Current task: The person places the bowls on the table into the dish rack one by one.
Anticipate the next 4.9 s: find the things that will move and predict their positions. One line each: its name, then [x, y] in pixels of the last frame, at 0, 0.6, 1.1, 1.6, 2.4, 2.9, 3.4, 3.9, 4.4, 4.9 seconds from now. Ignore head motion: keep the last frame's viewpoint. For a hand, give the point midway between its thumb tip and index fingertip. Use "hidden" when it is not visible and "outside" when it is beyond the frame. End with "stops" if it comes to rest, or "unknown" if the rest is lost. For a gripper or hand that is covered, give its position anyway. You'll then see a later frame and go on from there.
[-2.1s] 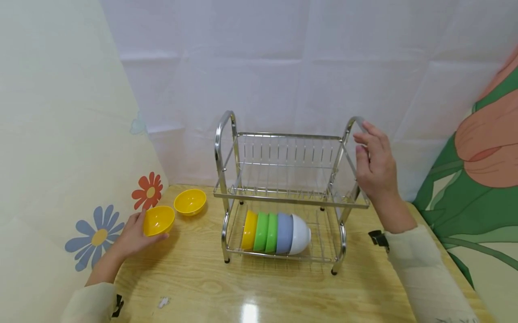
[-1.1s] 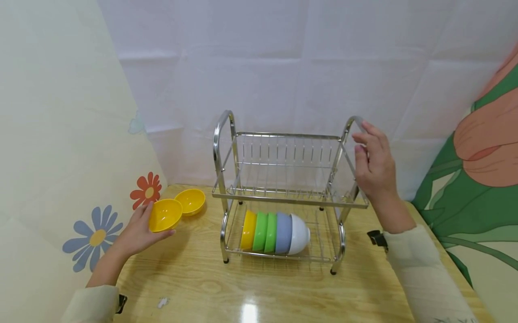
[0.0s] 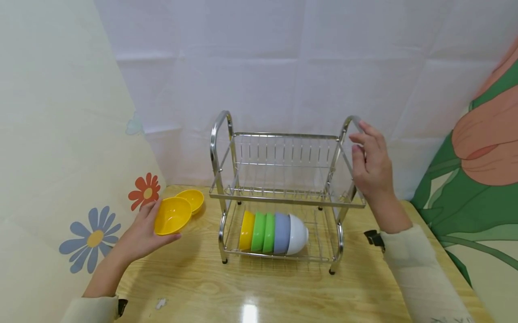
yellow plastic bowl: [172, 216] [183, 216] [188, 217] [194, 219] [212, 225] [224, 227] [235, 230] [246, 232] [259, 235] [268, 238]
left hand: [169, 217] [181, 218] [186, 219] [193, 221] [213, 228] [225, 229] [236, 232] [247, 235] [260, 238] [268, 241]
right hand: [359, 141] [359, 141] [360, 140] [360, 141] [360, 140] [362, 141] [358, 197] [322, 228] [302, 226] [292, 226]

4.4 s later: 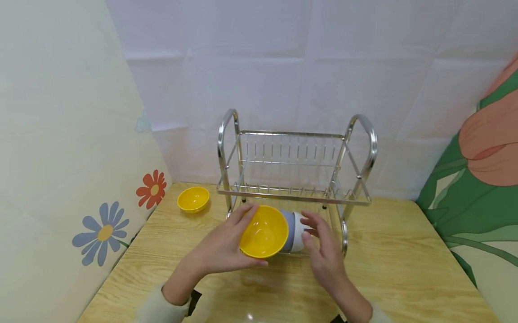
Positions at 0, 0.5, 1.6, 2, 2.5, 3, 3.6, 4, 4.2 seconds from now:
yellow plastic bowl: [264, 231] [272, 235] [280, 237] [280, 238] [279, 240] [285, 241] [303, 234] [313, 231] [314, 230]
left hand: [265, 235] [273, 237] [281, 240] [281, 242] [281, 243] [274, 238] [235, 215] [217, 199] [215, 192]
right hand: [306, 224] [297, 224] [295, 223] [293, 224] [292, 223] [299, 222] [313, 215] [321, 212] [322, 210]

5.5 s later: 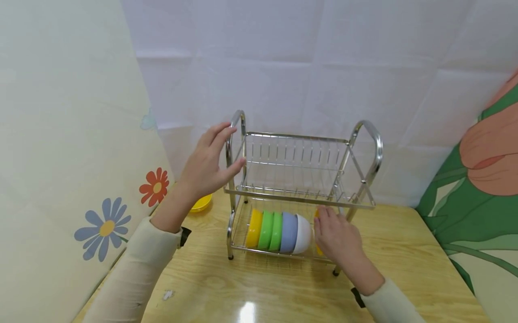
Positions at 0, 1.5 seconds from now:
left hand: [242, 144] [249, 132]
right hand: [321, 215] [310, 219]

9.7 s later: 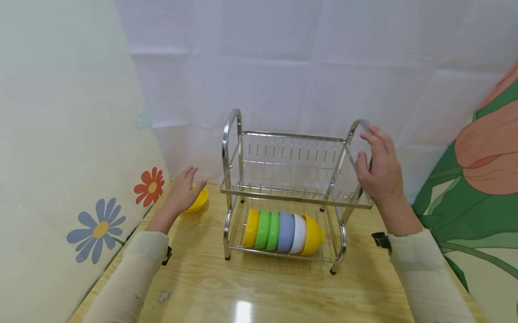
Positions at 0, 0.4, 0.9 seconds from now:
left hand: [202, 174] [198, 181] [196, 189]

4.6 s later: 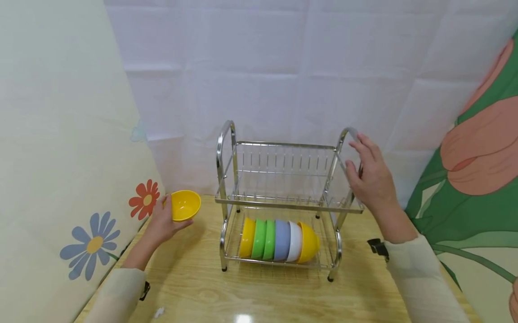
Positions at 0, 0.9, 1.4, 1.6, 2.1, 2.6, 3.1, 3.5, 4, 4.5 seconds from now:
yellow plastic bowl: [185, 206] [193, 215] [196, 228] [200, 232] [224, 239] [243, 242] [260, 246] [269, 245] [281, 246] [291, 249]
left hand: [181, 209] [191, 220] [195, 233] [199, 237] [223, 242] [242, 246] [259, 250] [267, 250] [278, 250] [286, 255]
right hand: [354, 151] [354, 168] [341, 202] [331, 215] [305, 235] [291, 239] [289, 237] [290, 234] [292, 234] [300, 230]

